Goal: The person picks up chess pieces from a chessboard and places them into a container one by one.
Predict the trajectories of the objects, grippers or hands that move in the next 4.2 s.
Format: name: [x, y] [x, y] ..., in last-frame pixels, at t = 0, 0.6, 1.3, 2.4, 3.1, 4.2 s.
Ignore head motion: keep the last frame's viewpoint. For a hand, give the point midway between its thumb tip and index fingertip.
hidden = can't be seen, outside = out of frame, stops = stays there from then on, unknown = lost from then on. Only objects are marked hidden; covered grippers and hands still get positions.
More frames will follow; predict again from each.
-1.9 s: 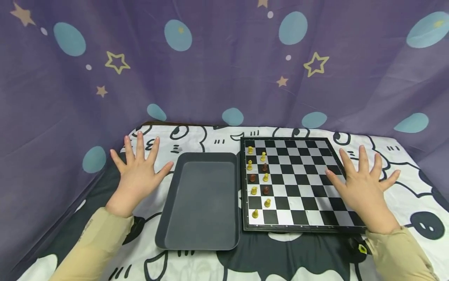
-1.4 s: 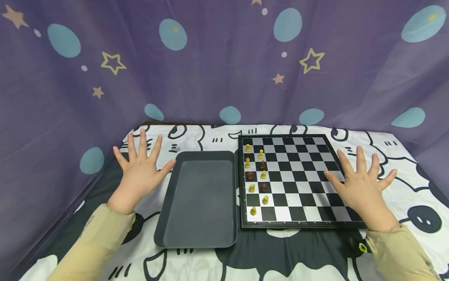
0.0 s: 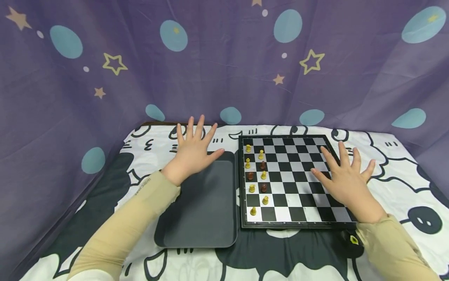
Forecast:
left hand: [215, 137] [228, 142] [240, 143] [244, 148] stops
right hand: [312, 158] [293, 186] [293, 191] [293, 190] unknown

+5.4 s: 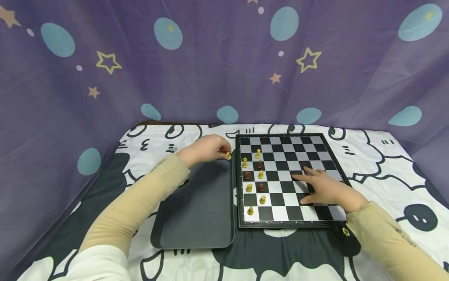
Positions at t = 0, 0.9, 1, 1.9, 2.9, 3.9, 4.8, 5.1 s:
yellow chess piece: [229, 155] [221, 166] stops
left hand: [224, 156] [217, 166] [217, 167] [217, 168] [222, 157] [240, 157] [243, 163] [242, 164]

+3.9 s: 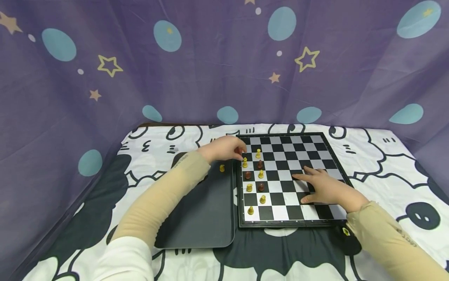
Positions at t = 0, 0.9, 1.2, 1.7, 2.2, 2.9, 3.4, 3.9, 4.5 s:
yellow chess pawn: [245, 162] [245, 163] [245, 163] [245, 163] [246, 161] [239, 160] [232, 160] [226, 165] [221, 174]
left hand: [240, 157] [243, 163] [242, 164] [242, 164] [243, 160] [236, 161] [230, 162] [223, 167] [217, 175]

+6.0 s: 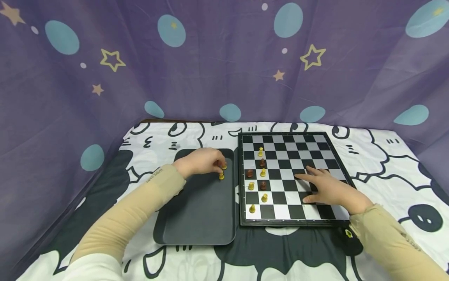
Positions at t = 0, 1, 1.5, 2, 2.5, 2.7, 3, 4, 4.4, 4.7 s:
dark brown chess piece: [250, 174] [250, 174] [250, 174] [251, 173] [251, 174] [251, 174] [250, 174] [242, 168] [235, 169] [229, 174]
left hand: [218, 171] [243, 170] [248, 174] [246, 175] [246, 175] [246, 176] [245, 175] [238, 168] [229, 170] [224, 176]

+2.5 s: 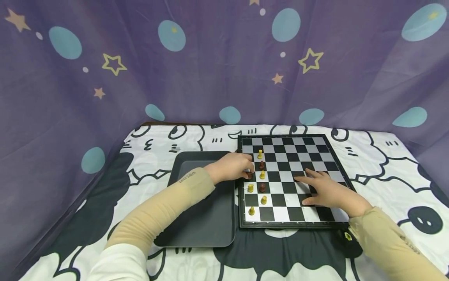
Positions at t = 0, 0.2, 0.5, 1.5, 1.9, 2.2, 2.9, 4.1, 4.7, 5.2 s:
dark brown chess piece: [250, 176] [250, 175] [249, 175] [242, 170] [234, 171] [228, 176] [223, 184] stops
left hand: [245, 177] [245, 177] [245, 177] [237, 170] [229, 172] [223, 178] [218, 188] [217, 189] [219, 186] [227, 183]

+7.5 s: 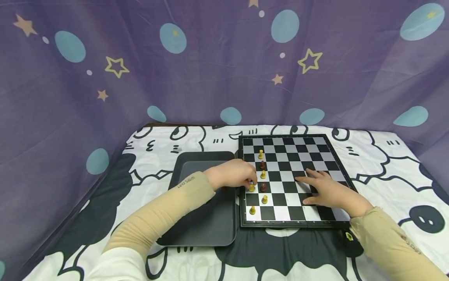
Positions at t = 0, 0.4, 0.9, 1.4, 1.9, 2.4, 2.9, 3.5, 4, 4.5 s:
yellow chess piece: [252, 187] [252, 187] [252, 187] [249, 182] [240, 175] [228, 174] [219, 173] stops
left hand: [247, 188] [248, 188] [248, 188] [243, 183] [234, 177] [222, 173] [215, 174] stops

